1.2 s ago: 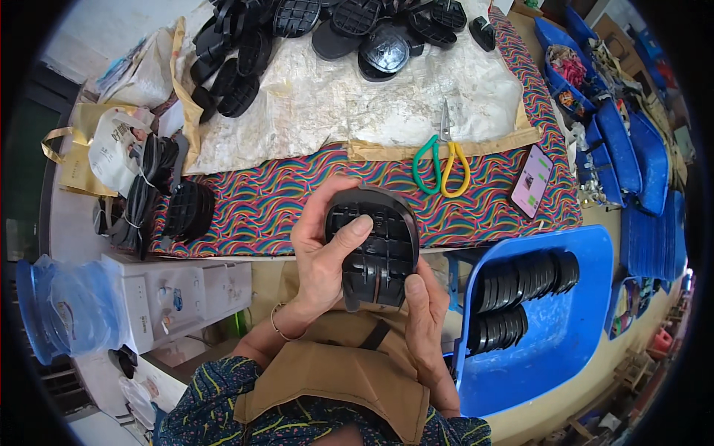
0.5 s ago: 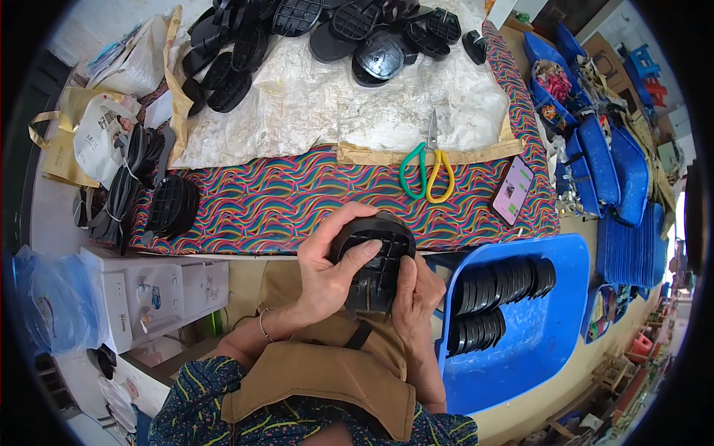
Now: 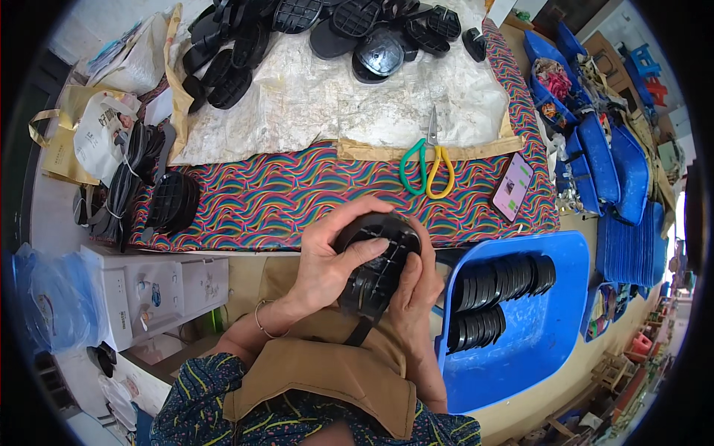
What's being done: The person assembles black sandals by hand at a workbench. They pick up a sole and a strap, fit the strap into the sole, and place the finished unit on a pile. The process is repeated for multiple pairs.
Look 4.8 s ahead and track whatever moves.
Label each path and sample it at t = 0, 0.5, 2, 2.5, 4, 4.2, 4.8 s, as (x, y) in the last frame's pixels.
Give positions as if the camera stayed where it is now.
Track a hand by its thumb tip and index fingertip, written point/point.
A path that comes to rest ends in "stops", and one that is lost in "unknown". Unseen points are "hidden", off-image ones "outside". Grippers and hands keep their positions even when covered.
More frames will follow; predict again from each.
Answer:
black gridded sandal sole with rim strap: (375, 263) (383, 257) (414, 250) (403, 259) (359, 273) (358, 270) (364, 248)
left hand: (383, 244)/(383, 206) (392, 243)/(386, 185) (383, 236)/(387, 206) (386, 233)/(398, 207) (372, 262)/(398, 210) (371, 260)/(396, 207) (367, 235)/(378, 182)
right hand: (407, 253)/(413, 223) (422, 242)/(412, 230) (457, 246)/(457, 219) (444, 252)/(442, 229) (394, 241)/(389, 226) (403, 236)/(394, 217) (408, 239)/(406, 211)

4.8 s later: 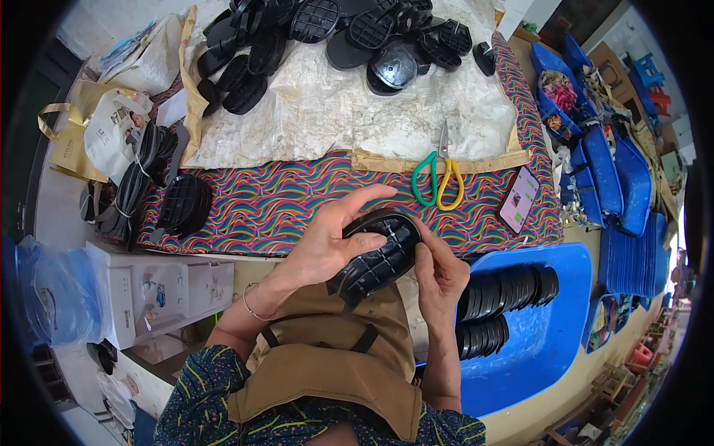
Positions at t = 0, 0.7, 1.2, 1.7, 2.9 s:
black gridded sandal sole with rim strap: (377, 256) (383, 224) (380, 225) (389, 223) (388, 231)
left hand: (382, 244)/(393, 193) (380, 211)/(367, 171) (376, 220)/(351, 183) (386, 232)/(397, 211) (392, 245)/(386, 192)
right hand: (419, 248)/(418, 221) (397, 260)/(387, 242) (397, 256)/(395, 241) (415, 232)/(416, 208) (394, 242)/(390, 218)

